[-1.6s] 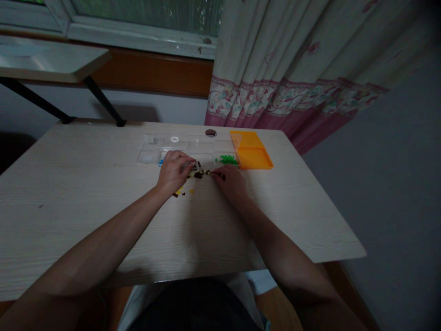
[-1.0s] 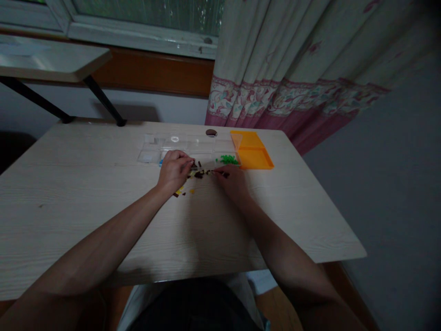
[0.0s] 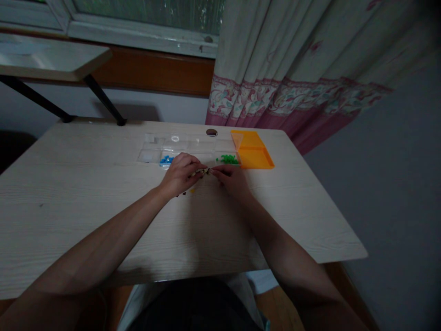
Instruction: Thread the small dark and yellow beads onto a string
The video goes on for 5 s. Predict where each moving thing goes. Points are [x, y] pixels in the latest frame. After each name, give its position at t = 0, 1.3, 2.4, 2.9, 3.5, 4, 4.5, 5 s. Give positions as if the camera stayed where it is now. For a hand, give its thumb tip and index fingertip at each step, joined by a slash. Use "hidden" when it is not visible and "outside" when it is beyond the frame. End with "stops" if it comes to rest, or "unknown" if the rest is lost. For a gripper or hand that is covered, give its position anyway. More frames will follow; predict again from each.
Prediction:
thin beading string: [206, 168] [206, 170] [200, 166] [196, 164] stops
small yellow bead: hidden hidden hidden hidden hidden hidden [202, 181] [209, 175]
left hand: [202, 174]/[206, 167] [202, 174]/[206, 170] [199, 169]/[201, 166] [195, 165]/[195, 163] stops
right hand: [212, 171]/[210, 172] [210, 171]/[209, 177] [214, 169]/[213, 171] [210, 179]/[206, 173] [207, 182]/[203, 177] [206, 183]/[202, 179] [206, 183]/[202, 181] [209, 176]/[208, 176]

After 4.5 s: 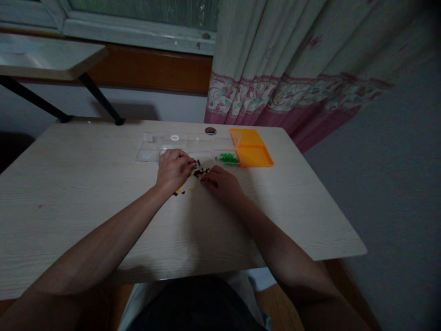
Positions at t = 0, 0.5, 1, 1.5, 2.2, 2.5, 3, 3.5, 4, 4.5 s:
thin beading string: [194, 165] [194, 164] [193, 163] [205, 168] [205, 170] [205, 169] [204, 169] [204, 168] [197, 164] [193, 164]
small yellow bead: [201, 180] [208, 174] [211, 169] [210, 168] [206, 170] [206, 170] [206, 169] hidden hidden hidden
left hand: [193, 164]/[193, 162] [193, 164]/[193, 162] [193, 162]/[193, 161] [202, 173]/[205, 168] [203, 175]/[204, 170] [202, 174]/[204, 169] [202, 173]/[204, 169] [201, 172]/[203, 168] [196, 164]/[197, 162] [192, 160]/[193, 158]
right hand: [205, 182]/[201, 180] [209, 174]/[207, 175] [211, 169]/[211, 171] [211, 169]/[209, 174] [207, 171]/[206, 176] [208, 170]/[208, 176] [208, 170]/[207, 175] [210, 169]/[208, 174] [211, 168]/[209, 173] [210, 176]/[208, 175]

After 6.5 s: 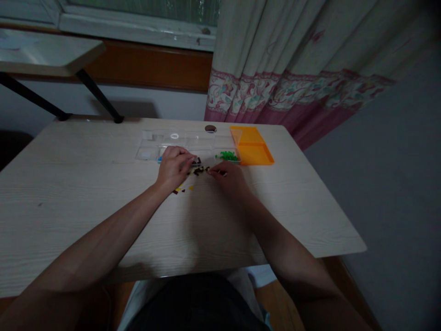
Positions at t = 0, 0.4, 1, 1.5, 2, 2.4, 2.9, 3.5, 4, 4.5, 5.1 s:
thin beading string: [194, 161] [205, 167] [206, 168] [206, 168] [206, 168] [206, 168] [206, 167] [205, 166] [198, 161] [194, 162] [193, 164]
left hand: [193, 159]/[195, 158] [202, 173]/[207, 167] [202, 173]/[207, 168] [202, 173]/[206, 168] [203, 173]/[206, 168] [202, 173]/[206, 168] [201, 172]/[207, 168] [200, 171]/[207, 166] [197, 163]/[200, 159] [191, 159]/[194, 156] [191, 160]/[193, 158]
right hand: [210, 172]/[209, 173] [209, 171]/[208, 173] [208, 171]/[207, 173] [208, 170]/[207, 174] [208, 170]/[208, 176] [208, 170]/[206, 177] [208, 171]/[205, 175] [208, 171]/[204, 172] [214, 167]/[208, 163] [216, 170]/[211, 166] [210, 174]/[207, 171]

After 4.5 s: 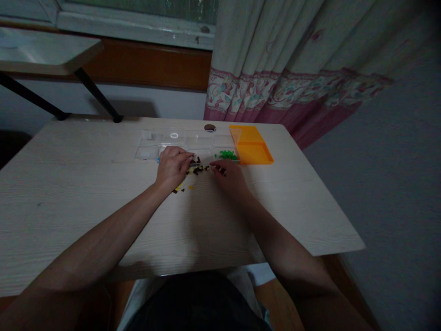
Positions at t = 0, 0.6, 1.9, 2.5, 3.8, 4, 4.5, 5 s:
thin beading string: [194, 161] [193, 163] [193, 164] [193, 163] [196, 161] [196, 161] [196, 161] [203, 164]
small yellow bead: hidden hidden hidden [206, 173] [206, 184] [207, 177] [207, 177] [210, 168]
left hand: [191, 159]/[194, 155] [190, 159]/[192, 158] [190, 158]/[192, 157] [190, 158]/[192, 156] [194, 161]/[197, 158] [194, 161]/[197, 158] [194, 161]/[197, 158] [199, 168]/[204, 164]
right hand: [215, 169]/[210, 165] [210, 174]/[206, 170] [210, 175]/[207, 176] [210, 174]/[208, 175] [210, 185]/[207, 185] [209, 178]/[207, 177] [209, 178]/[208, 178] [209, 170]/[209, 171]

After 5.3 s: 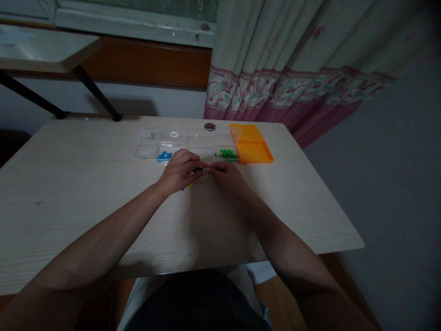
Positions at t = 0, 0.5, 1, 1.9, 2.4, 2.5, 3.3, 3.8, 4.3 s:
thin beading string: [206, 165] [204, 166] [202, 163] [195, 161] stops
left hand: [204, 173]/[207, 166] [202, 170]/[204, 167] [199, 166]/[203, 161] [193, 157]/[191, 156] stops
right hand: [206, 170]/[206, 173] [207, 167]/[207, 171] [210, 166]/[205, 167] [212, 167]/[204, 160] [214, 164]/[210, 160] [216, 164]/[213, 159] [212, 170]/[206, 165] [212, 171]/[208, 168] [213, 170]/[210, 172]

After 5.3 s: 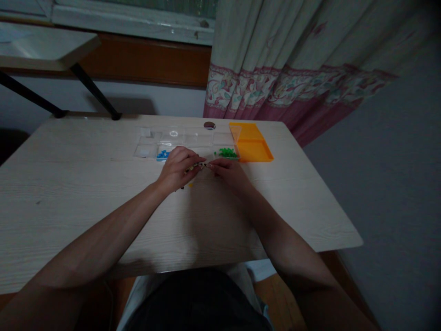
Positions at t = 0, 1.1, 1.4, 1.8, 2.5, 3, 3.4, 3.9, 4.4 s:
thin beading string: [205, 162] [202, 162] [201, 161] [196, 160] [192, 159] stops
small yellow bead: hidden hidden hidden hidden hidden hidden [201, 172] [209, 164] [213, 158]
left hand: [200, 168]/[205, 160] [198, 165]/[200, 161] [198, 165]/[198, 163] [196, 160]/[195, 159] [192, 156]/[191, 156] stops
right hand: [209, 166]/[208, 167] [209, 165]/[203, 164] [207, 168]/[201, 163] [210, 167]/[205, 158] [205, 174]/[202, 168] [204, 174]/[201, 170] [204, 174]/[200, 171] [210, 164]/[209, 166] [216, 158]/[214, 162]

